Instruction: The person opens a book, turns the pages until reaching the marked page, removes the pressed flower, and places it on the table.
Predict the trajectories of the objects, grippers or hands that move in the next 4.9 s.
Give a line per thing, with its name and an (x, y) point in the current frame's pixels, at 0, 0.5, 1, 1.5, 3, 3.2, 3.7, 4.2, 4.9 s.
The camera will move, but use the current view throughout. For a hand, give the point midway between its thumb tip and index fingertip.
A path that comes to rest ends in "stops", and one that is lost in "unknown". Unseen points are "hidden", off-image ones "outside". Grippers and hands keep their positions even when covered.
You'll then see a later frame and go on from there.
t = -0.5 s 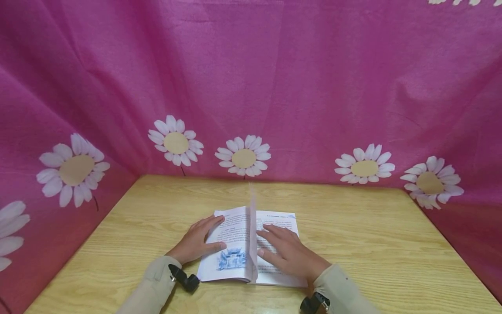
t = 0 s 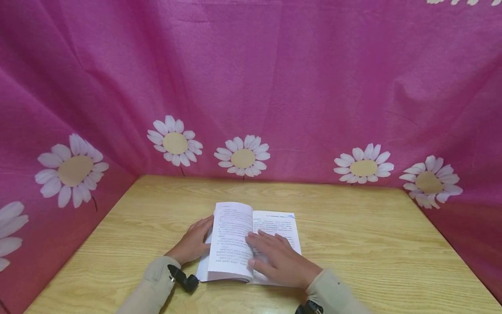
left hand: (226, 226) (225, 221) (223, 214) (229, 226) (229, 225) unknown
right hand: (251, 245) (247, 253) (246, 253) (249, 250) (284, 221) (283, 222) (283, 223) (289, 215) (294, 218)

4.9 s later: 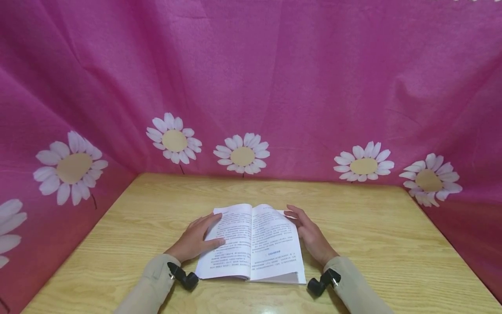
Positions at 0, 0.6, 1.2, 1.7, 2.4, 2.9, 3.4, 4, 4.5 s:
right hand: (293, 216) (293, 211) (275, 228) (262, 236) (251, 246) (249, 248) unknown

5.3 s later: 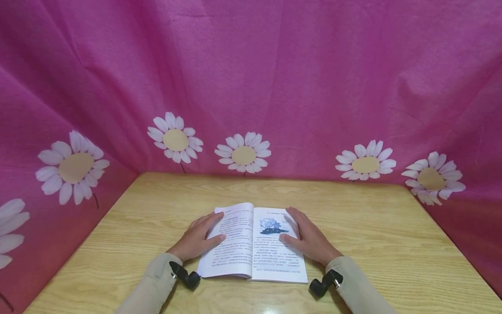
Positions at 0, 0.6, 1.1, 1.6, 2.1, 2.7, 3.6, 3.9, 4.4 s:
right hand: (285, 218) (284, 220) (284, 220) (287, 215) (294, 211) (295, 214) (281, 220) (276, 225) (266, 230)

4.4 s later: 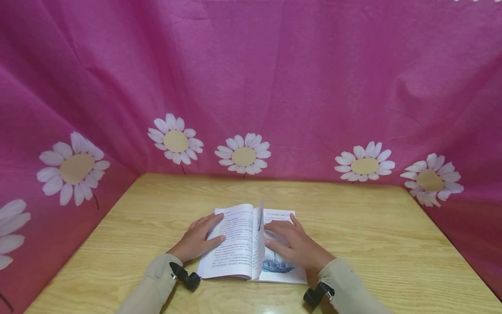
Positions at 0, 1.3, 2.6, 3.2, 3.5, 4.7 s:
right hand: (266, 231) (249, 246) (247, 251) (262, 232) (275, 225) (286, 222)

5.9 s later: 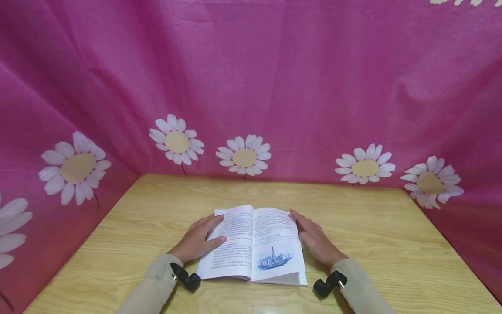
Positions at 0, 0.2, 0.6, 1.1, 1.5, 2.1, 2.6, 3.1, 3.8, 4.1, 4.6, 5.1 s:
right hand: (297, 218) (297, 217) (291, 216) (282, 222) (269, 230) (252, 244) (245, 250) unknown

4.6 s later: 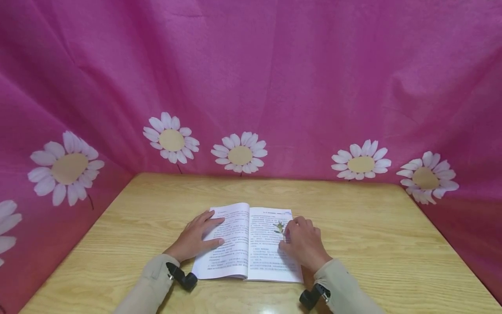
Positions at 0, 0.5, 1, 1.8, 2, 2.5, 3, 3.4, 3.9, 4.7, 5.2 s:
pressed flower with green stem: (280, 229) (282, 229) (279, 236) (279, 236) (282, 234) (289, 226) (319, 219) (328, 217) (327, 218) (325, 219) hidden
right hand: (286, 236) (296, 237) (297, 238) (299, 239) (299, 240) (305, 235) (327, 228) (336, 227) (337, 229) (335, 227) (312, 217)

